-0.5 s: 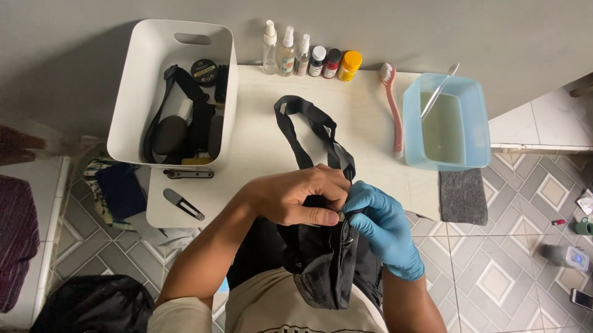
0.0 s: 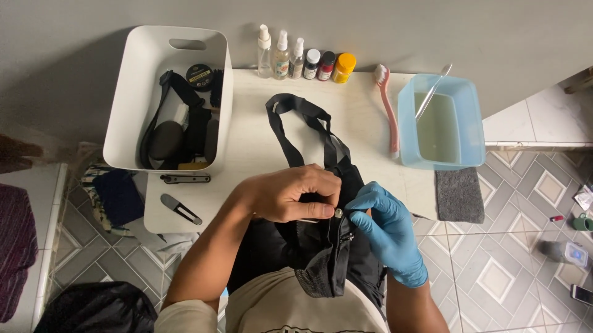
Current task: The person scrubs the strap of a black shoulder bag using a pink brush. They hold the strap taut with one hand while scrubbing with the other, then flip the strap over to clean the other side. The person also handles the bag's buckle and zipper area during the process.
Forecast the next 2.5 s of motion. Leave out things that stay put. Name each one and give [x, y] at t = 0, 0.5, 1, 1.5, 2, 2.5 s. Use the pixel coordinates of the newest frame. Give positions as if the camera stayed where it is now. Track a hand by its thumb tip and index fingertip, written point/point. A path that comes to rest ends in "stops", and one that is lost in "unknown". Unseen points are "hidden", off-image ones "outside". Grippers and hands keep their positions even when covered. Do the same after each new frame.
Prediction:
black shoulder bag: [329, 231] [349, 208] [367, 195] [333, 215] [313, 191] [323, 154]
left hand: [331, 216]/[320, 216] [359, 180]/[358, 181] [362, 177]/[364, 179] [327, 201]/[334, 207] [314, 236]/[301, 237] [288, 172]/[282, 176]
right hand: [351, 216]/[350, 215] [376, 227]/[384, 189] [403, 207]/[399, 195] [384, 225]/[375, 214] [332, 208]/[326, 185] [346, 187]/[340, 181]

